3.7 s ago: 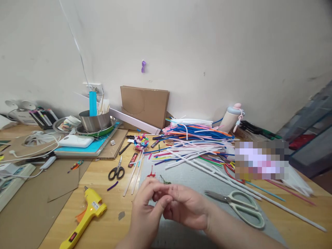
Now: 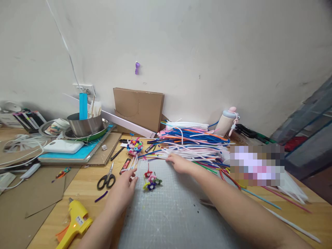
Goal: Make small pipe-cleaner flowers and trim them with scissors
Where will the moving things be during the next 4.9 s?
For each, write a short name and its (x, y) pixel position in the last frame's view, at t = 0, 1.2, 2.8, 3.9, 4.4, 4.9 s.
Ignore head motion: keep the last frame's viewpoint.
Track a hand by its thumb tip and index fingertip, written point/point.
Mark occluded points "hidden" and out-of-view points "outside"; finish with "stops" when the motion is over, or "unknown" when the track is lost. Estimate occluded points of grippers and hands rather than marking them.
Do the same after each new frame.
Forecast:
green pipe cleaner: hidden (194, 161) (223, 155) (195, 171) stops
left hand: (137, 176)/(138, 169) (136, 175)/(139, 172) (140, 177)/(140, 172) (137, 176)/(138, 171) (133, 177)/(140, 173) (147, 185)/(148, 185)
right hand: (166, 165)/(165, 162) (203, 169)/(202, 172) (237, 157)/(235, 157) (190, 137)/(190, 138) (188, 131)/(187, 130) (158, 186)/(159, 181)

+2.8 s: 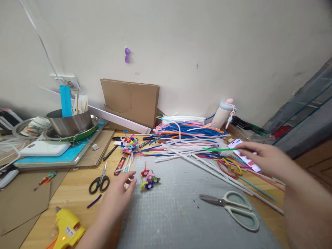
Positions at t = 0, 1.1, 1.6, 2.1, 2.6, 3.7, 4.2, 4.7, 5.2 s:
red pipe cleaner: hidden hidden hidden hidden hidden hidden hidden (190, 115) (250, 102)
green pipe cleaner: (222, 149) (194, 167) stops
dark green pipe-cleaner flower: (156, 180) (156, 180) (156, 180) (155, 180) (159, 173) stops
left hand: (136, 178)/(136, 173) (133, 177)/(134, 172) (128, 179)/(137, 173) (144, 186)/(146, 185) (135, 183)/(139, 178) (134, 176)/(135, 173) (136, 177)/(137, 174) (136, 177)/(137, 175) (136, 177)/(137, 172)
right hand: (237, 151)/(234, 151) (187, 131)/(187, 132) (186, 126)/(184, 125) (156, 186)/(157, 180) (161, 174)/(162, 170) (184, 126)/(185, 123) (178, 129)/(178, 127) (185, 105)/(186, 108) (263, 74)/(260, 77)

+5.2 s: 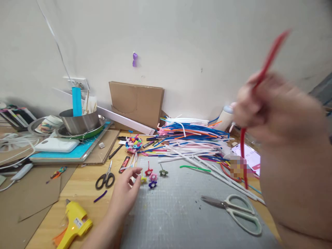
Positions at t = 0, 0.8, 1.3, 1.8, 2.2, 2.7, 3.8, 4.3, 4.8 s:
red pipe cleaner: (249, 107) outside outside outside outside (219, 224) outside stops
left hand: (140, 175)/(141, 170) outside outside (155, 248)/(157, 244) outside (135, 225)/(134, 198) outside outside outside
right hand: (260, 83)/(257, 85) outside outside outside outside/(202, 243) (194, 222)/(190, 221) outside outside outside

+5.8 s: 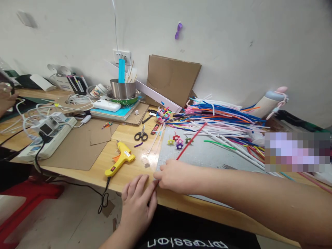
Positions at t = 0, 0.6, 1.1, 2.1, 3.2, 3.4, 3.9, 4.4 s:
red pipe cleaner: (182, 154) (203, 164) (236, 178) (238, 192) (235, 186) (237, 186) (236, 183) (235, 188)
left hand: (154, 190)/(157, 181) (180, 175)/(184, 168) (215, 147)/(209, 148) (213, 152)/(208, 153) (207, 147)/(202, 145) (208, 147)/(203, 146) (209, 150)/(205, 150) (209, 150)/(202, 150)
right hand: (166, 185)/(169, 186) (190, 169)/(191, 172) (209, 148)/(207, 150) (211, 152)/(207, 153) (209, 154)/(207, 163) (210, 153)/(207, 161) (208, 153)/(205, 157) (206, 157)/(204, 160)

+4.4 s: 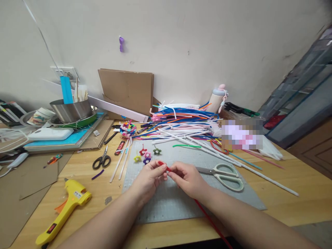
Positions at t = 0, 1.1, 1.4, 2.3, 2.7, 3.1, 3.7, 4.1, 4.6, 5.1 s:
red pipe cleaner: (198, 203) (195, 205) (205, 203) (242, 194) (241, 202) (215, 156) (195, 139) (199, 157) (188, 169) (200, 166)
left hand: (168, 165)/(164, 166) (170, 168)/(169, 174) (171, 169)/(170, 175) (172, 177)/(171, 180) (173, 176)/(170, 182) (172, 171)/(169, 174) (168, 167)/(165, 171) (172, 172)/(168, 181) (173, 174)/(169, 179) (173, 171)/(168, 178)
right hand: (168, 174)/(168, 176) (170, 172)/(173, 179) (171, 171)/(172, 177) (175, 177)/(170, 178) (176, 180)/(172, 179) (172, 172)/(174, 177) (177, 179)/(175, 176) (177, 177)/(172, 174) (174, 175)/(180, 180) (180, 178)/(177, 181)

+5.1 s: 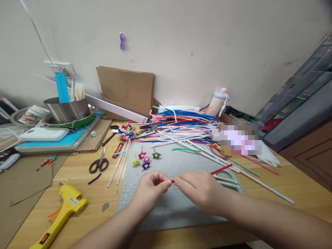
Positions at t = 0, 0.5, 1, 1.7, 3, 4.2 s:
red pipe cleaner: (202, 176) (191, 181) (200, 211) (180, 218) (184, 219) (196, 209)
left hand: (174, 181)/(168, 187) (178, 188)/(172, 192) (171, 176)/(170, 179) (171, 175)/(168, 178) (175, 181)/(173, 182) (171, 176)/(168, 177)
right hand: (181, 188)/(178, 191) (179, 192)/(184, 200) (175, 179)/(178, 187) (168, 177)/(169, 181) (170, 181)/(173, 181) (169, 178)/(171, 183)

